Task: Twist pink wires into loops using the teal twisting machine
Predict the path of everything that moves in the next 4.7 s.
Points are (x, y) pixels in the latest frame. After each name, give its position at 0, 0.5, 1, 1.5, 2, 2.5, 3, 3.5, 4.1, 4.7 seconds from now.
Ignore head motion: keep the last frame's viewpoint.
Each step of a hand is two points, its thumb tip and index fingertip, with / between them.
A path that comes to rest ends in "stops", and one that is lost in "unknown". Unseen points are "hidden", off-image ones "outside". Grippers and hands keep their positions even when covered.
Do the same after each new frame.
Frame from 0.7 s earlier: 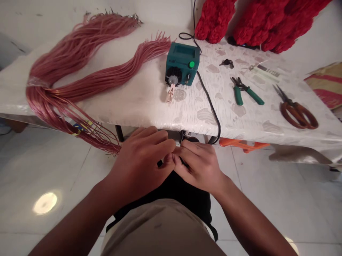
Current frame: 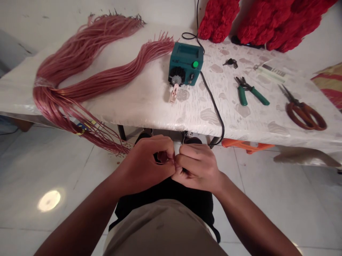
thin pink wire: (174, 159) (174, 157) (174, 152) (174, 151) (173, 149) (175, 154) (176, 153) (176, 153) (177, 155) (174, 150)
left hand: (166, 160)/(166, 165) (167, 153)/(170, 162) (168, 150)/(171, 157) (167, 149)/(167, 160) (167, 147)/(171, 156) (170, 154)/(173, 161) (168, 152)/(172, 158) (173, 150)/(173, 157) (170, 153)/(170, 163) (166, 148)/(169, 158)
right hand: (180, 159)/(184, 173) (180, 155)/(179, 165) (179, 152)/(177, 159) (179, 150)/(175, 153) (179, 149)/(177, 157) (181, 152)/(181, 158) (182, 156)/(183, 164) (182, 155)/(181, 164) (182, 154)/(181, 163) (180, 151)/(178, 158)

